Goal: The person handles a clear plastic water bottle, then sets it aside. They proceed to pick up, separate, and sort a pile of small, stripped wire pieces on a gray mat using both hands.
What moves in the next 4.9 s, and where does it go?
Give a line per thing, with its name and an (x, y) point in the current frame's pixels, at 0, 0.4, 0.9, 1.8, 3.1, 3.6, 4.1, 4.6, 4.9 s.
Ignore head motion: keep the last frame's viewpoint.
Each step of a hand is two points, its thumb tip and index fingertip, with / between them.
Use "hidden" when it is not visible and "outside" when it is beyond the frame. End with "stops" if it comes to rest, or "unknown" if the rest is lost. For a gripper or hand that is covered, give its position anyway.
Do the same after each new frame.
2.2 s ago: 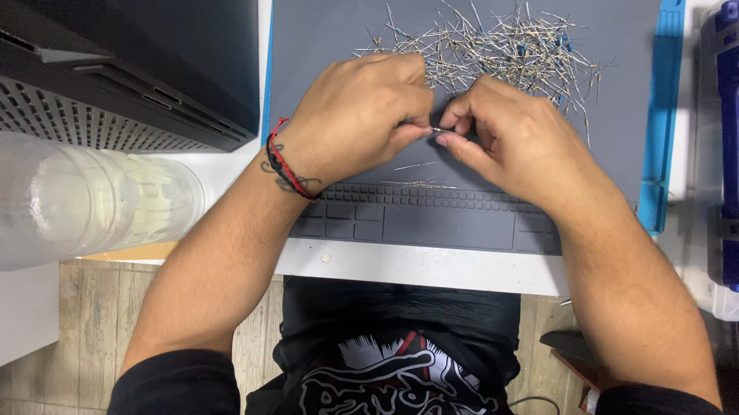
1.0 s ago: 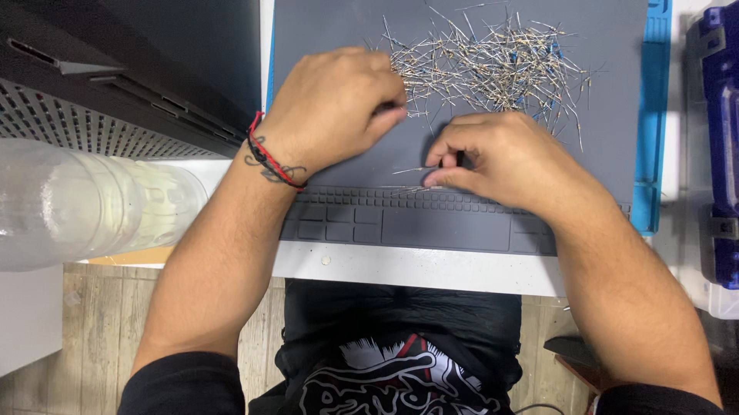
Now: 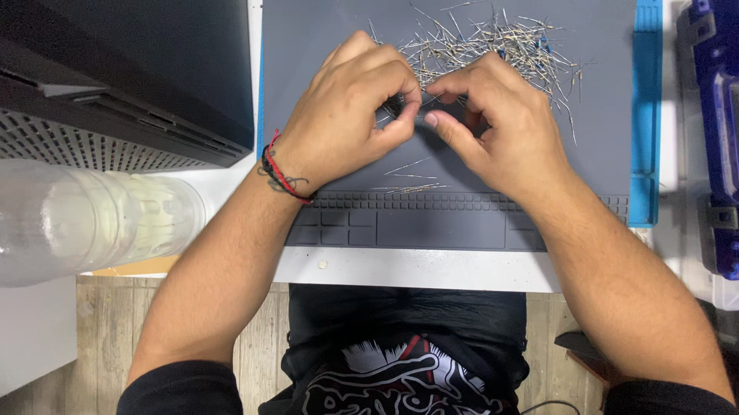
thin wire-lead resistor: (420, 107) (439, 101) (442, 100) (445, 96) (442, 91) (446, 89) stops
left hand: (416, 108)/(406, 113) (437, 114)/(431, 112) (433, 112)/(431, 116) (436, 112)/(431, 108) (436, 96)/(430, 97) (438, 97)/(440, 88) (448, 107)/(444, 87) (438, 94)/(440, 94) (438, 96)/(441, 97)
right hand: (432, 120)/(432, 98) (446, 99)/(449, 101) (453, 97)/(451, 103) (455, 91)/(457, 98) (443, 111)/(463, 84) (447, 99)/(463, 98) (455, 84)/(469, 93) (451, 88)/(464, 90) (460, 83)/(466, 89)

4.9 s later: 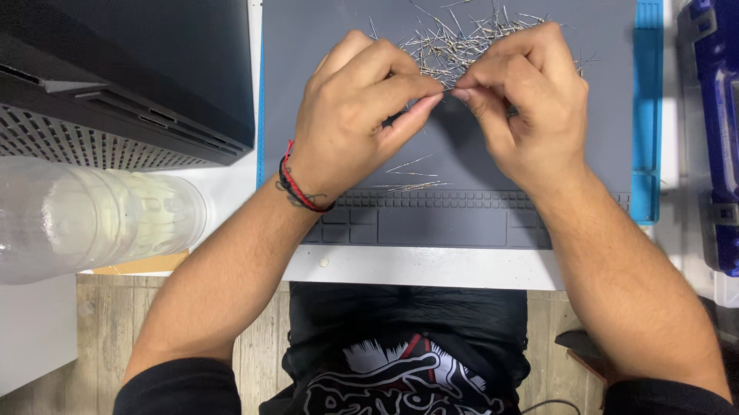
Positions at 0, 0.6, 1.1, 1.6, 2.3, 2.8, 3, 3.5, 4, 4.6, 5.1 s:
thin wire-lead resistor: (448, 90) (446, 95) (443, 89) (442, 99) (442, 103) (418, 140) (409, 166) hidden hidden hidden hidden
small bunch of wire-lead resistors: (416, 186) (416, 186) (416, 186) (416, 186) (416, 186) (416, 186) (416, 186) (401, 178) stops
left hand: (439, 95)/(441, 95) (438, 97)/(429, 99) (434, 89)/(428, 90) (440, 101)/(433, 99) (408, 125)/(395, 125) (355, 144)/(346, 144) (349, 128)/(348, 126) (354, 138)/(358, 137) (373, 155)/(380, 155) (381, 144)/(365, 136) (385, 144)/(370, 139)
right hand: (460, 81)/(467, 88) (461, 86)/(466, 93) (457, 88)/(472, 70) (450, 92)/(451, 96) (465, 105)/(465, 110) (434, 138)/(432, 143) (424, 181)/(414, 163) (411, 194)/(408, 173) (413, 169)/(414, 164) (414, 169)/(421, 163) (414, 182)/(420, 178)

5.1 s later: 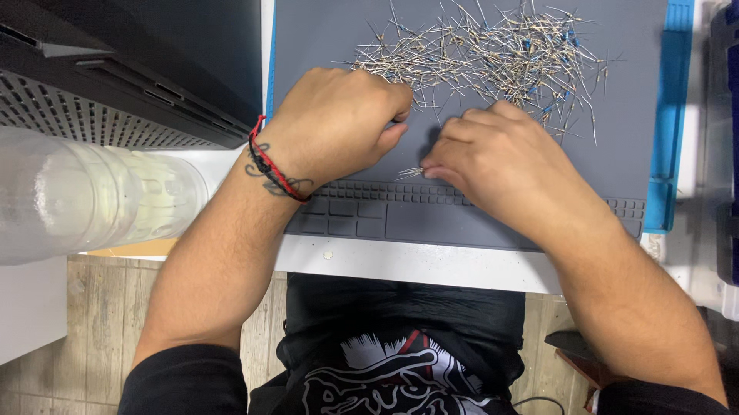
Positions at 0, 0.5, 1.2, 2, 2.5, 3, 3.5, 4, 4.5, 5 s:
small bunch of wire-lead resistors: (418, 172) (422, 166) (466, 86) hidden hidden outside hidden hidden hidden hidden
left hand: (400, 133)/(385, 127) (408, 126)/(404, 126) (415, 62)/(430, 32) (410, 47)/(426, 31) (428, 72)/(436, 58) (430, 67)/(439, 55) (358, 62)/(403, 11) (399, 86)/(378, 65) (397, 79)/(385, 87) (446, 98)/(437, 103)
right hand: (428, 175)/(435, 171) (436, 162)/(446, 161) (483, 88)/(472, 75) unknown

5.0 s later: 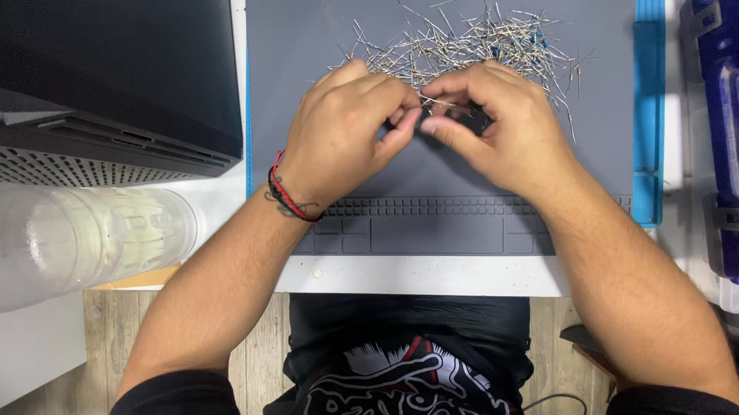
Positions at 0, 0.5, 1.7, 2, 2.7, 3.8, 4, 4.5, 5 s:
thin wire-lead resistor: (428, 101) (444, 93) (434, 105) (439, 102) (439, 115) (443, 104) (441, 113) (441, 111) (509, 46)
left hand: (413, 113)/(404, 120) (426, 136)/(423, 113) (435, 112)/(427, 107) (433, 107)/(424, 114) (439, 120)/(421, 132) (439, 118)/(425, 124) (442, 123)/(430, 128) (442, 123)/(432, 128) (419, 136)/(422, 123)
right hand: (421, 131)/(428, 98) (459, 85)/(459, 84) (440, 108)/(445, 108) (448, 105)/(452, 98) (447, 107)/(448, 108) (452, 108)/(449, 90) (445, 107)/(446, 108) (448, 110)/(452, 107) (522, 42)/(533, 44)

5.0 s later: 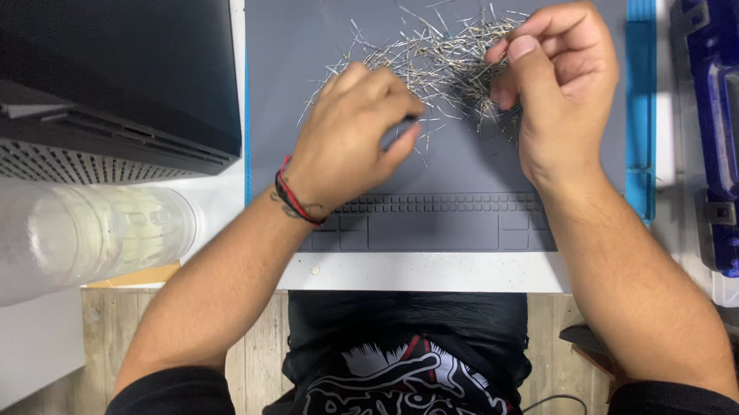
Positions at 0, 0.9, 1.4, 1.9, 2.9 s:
thin wire-lead resistor: (505, 44) (487, 38) (460, 65) (417, 170) (416, 180)
thin wire-lead resistor: hidden hidden (415, 130) (387, 61) (432, 101)
left hand: (417, 133)/(420, 121) (404, 128)/(400, 133) (407, 125)/(406, 124) (386, 75)/(381, 63) (425, 114)/(422, 96)
right hand: (517, 41)/(528, 43) (482, 54)/(502, 34) (459, 75)/(475, 50) (426, 168)/(434, 154) (438, 105)/(440, 104)

